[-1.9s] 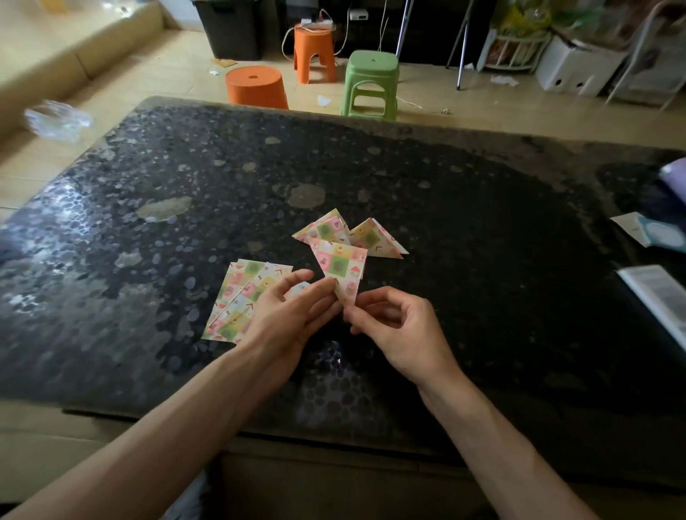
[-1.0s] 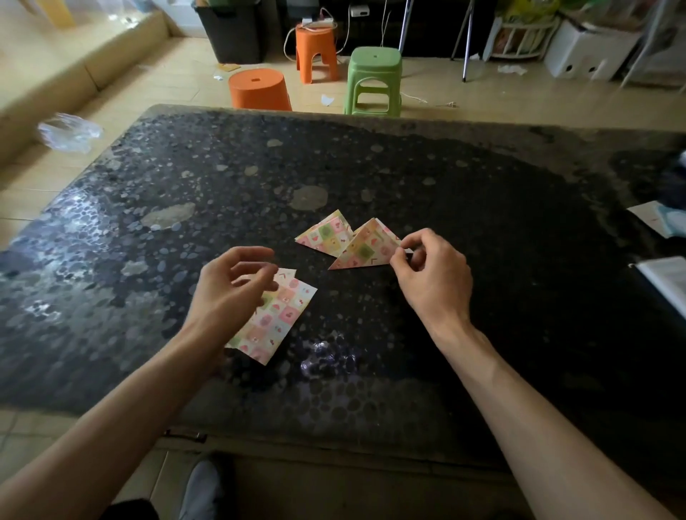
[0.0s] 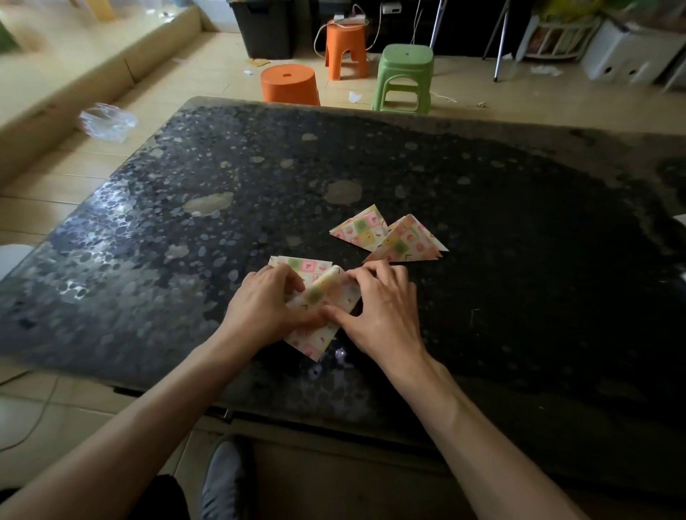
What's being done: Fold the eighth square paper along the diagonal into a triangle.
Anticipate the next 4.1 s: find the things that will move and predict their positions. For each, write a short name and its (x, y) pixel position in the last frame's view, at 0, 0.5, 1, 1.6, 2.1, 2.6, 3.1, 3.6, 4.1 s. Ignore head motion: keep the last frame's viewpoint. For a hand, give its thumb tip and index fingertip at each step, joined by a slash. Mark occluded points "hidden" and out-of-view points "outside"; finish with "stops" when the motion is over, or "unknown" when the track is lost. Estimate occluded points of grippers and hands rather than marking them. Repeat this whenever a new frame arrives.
patterned paper sheet with white back: (318, 308) (404, 286) (424, 349) (441, 344) (440, 342) (438, 339) stops
left hand: (328, 315)/(300, 288) (369, 282)/(381, 271) (399, 370)/(408, 350) (426, 344)/(405, 353) (416, 337)/(400, 343) (415, 347)/(415, 337) (407, 357)/(409, 332) (405, 358)/(410, 333) (420, 346)/(414, 343)
right hand: (321, 304)/(345, 272) (434, 280)/(435, 269) (455, 377)/(441, 363) (453, 358)/(462, 363) (449, 348)/(461, 360) (445, 347)/(460, 359) (449, 351)/(453, 348) (451, 353)/(442, 340) (446, 352)/(440, 342)

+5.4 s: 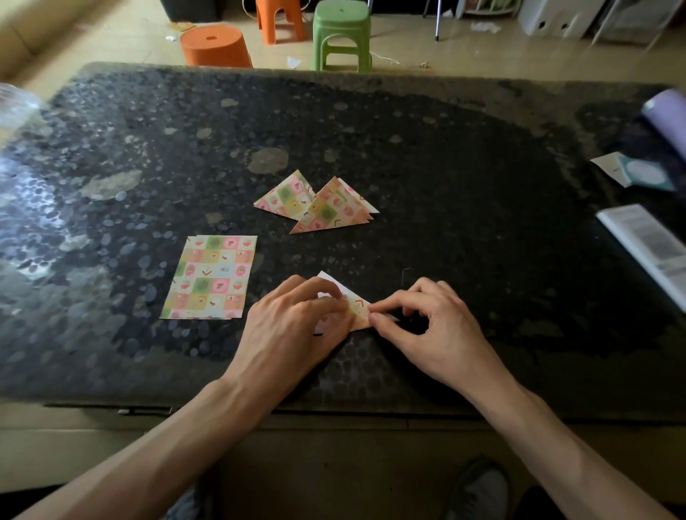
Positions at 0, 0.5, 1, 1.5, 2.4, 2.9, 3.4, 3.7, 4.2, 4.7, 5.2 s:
left hand: (352, 312)/(344, 310) (353, 314)/(344, 311) (351, 312)/(343, 308) (353, 313)/(343, 309) (363, 322)/(344, 312) (358, 318)/(342, 310) (340, 313)/(345, 306) (338, 314)/(343, 303) (338, 307)/(343, 286) (335, 312)/(339, 305) (334, 313)/(340, 303)
right hand: (371, 317)/(371, 309) (361, 317)/(376, 313) (353, 321)/(377, 313) (361, 318)/(372, 305) (395, 319)/(389, 300) (387, 317)/(380, 301) (366, 312)/(378, 304) (368, 312)/(378, 303) (367, 313)/(374, 298) (370, 321)/(374, 300) (370, 317)/(373, 307)

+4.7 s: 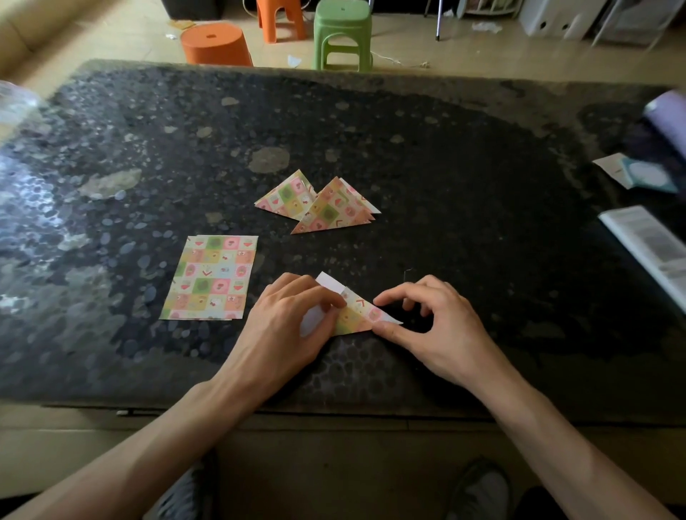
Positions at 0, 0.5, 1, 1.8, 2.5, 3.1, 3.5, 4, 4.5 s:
left hand: (336, 313)/(340, 306) (335, 314)/(342, 304) (338, 313)/(347, 298) (338, 315)/(347, 298) (337, 313)/(346, 296) (360, 323)/(347, 299) (348, 320)/(347, 300) (341, 323)/(347, 297) (320, 334)/(344, 296)
right hand: (372, 322)/(375, 302) (371, 319)/(375, 308) (372, 319)/(377, 311) (376, 315)/(375, 309) (364, 314)/(382, 296) (364, 315)/(384, 298) (363, 315)/(384, 298) (356, 322)/(383, 300) (354, 322)/(383, 300)

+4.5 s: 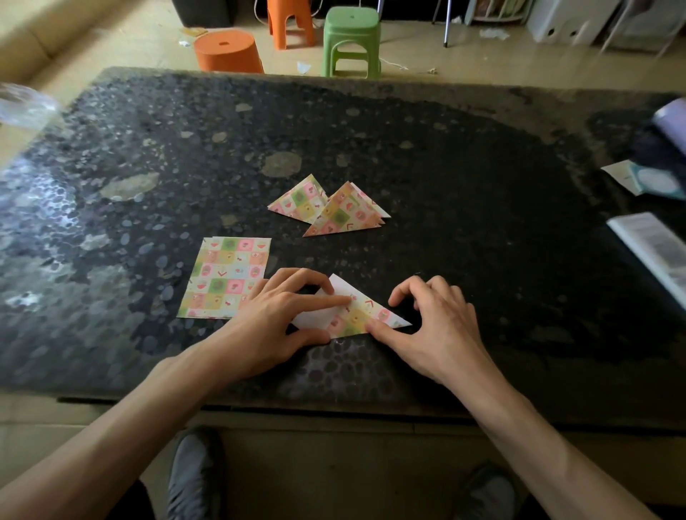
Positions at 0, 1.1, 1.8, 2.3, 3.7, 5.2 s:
patterned paper sheet with white back: (346, 311) (341, 311) (339, 312) (354, 286) (343, 269) (348, 302)
left hand: (331, 334)/(355, 298) (338, 321)/(345, 271) (346, 324)/(337, 258) (344, 285)/(337, 251) (340, 283)/(341, 287) (365, 338)/(370, 310)
right hand: (364, 324)/(392, 303) (391, 314)/(393, 295) (372, 310)/(371, 300) (393, 286)/(385, 272) (377, 291)/(377, 287) (374, 324)/(372, 314)

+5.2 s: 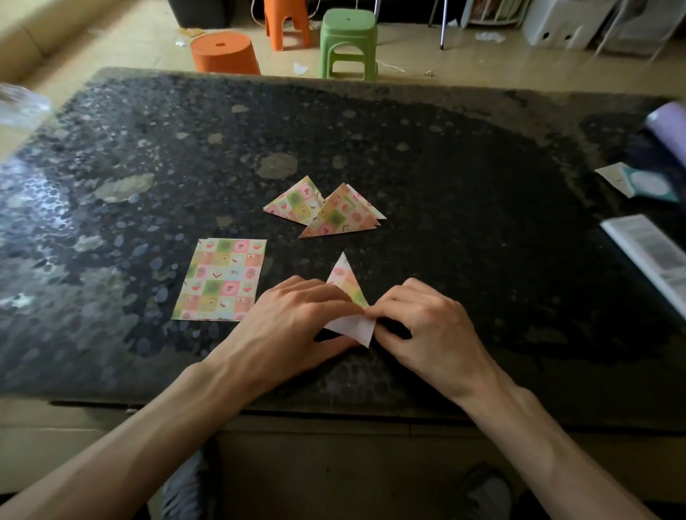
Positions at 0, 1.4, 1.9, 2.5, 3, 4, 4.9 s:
left hand: (360, 340)/(365, 311) (356, 325)/(348, 327) (356, 329)/(348, 328) (357, 328)/(348, 327) (358, 329)/(349, 330) (347, 316)/(335, 309) (361, 322)/(342, 310)
right hand: (369, 325)/(367, 316) (366, 338)/(366, 326) (383, 336)/(364, 322) (361, 330)/(363, 323) (361, 326)/(364, 323) (359, 327)/(361, 322) (355, 324)/(364, 321)

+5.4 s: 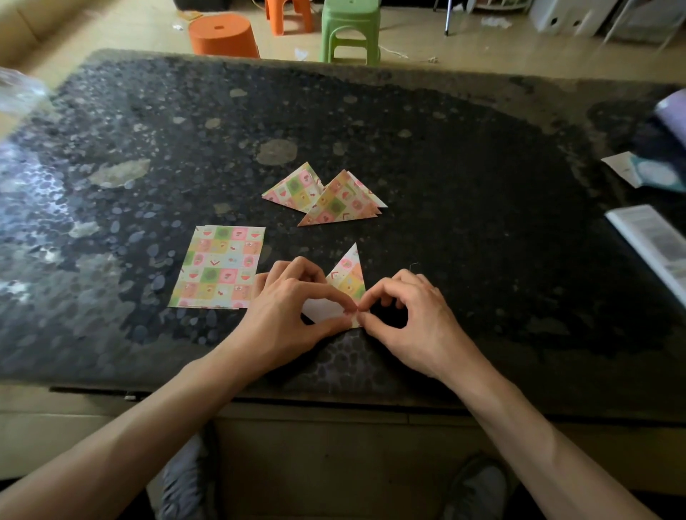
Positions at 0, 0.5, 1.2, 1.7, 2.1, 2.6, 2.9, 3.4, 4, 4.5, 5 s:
patterned paper sheet with white back: (339, 296) (339, 296) (337, 295) (338, 295) (338, 295) (339, 296) (339, 296) (339, 295) (336, 296) (341, 299) (346, 318)
left hand: (358, 319)/(358, 308) (352, 322)/(356, 307) (345, 327)/(357, 305) (343, 320)/(349, 298) (351, 322)/(346, 309) (356, 321)/(347, 310) (355, 321)/(345, 310) (355, 319)/(350, 307) (326, 305)/(344, 273) (334, 309)/(348, 276) (347, 322)/(358, 283)
right hand: (356, 316)/(360, 309) (344, 320)/(361, 310) (334, 323)/(360, 309) (339, 314)/(357, 306) (356, 319)/(357, 306) (373, 316)/(362, 297) (361, 317)/(360, 297) (368, 314)/(362, 297) (353, 314)/(361, 305) (363, 319)/(360, 297) (371, 314)/(354, 288)

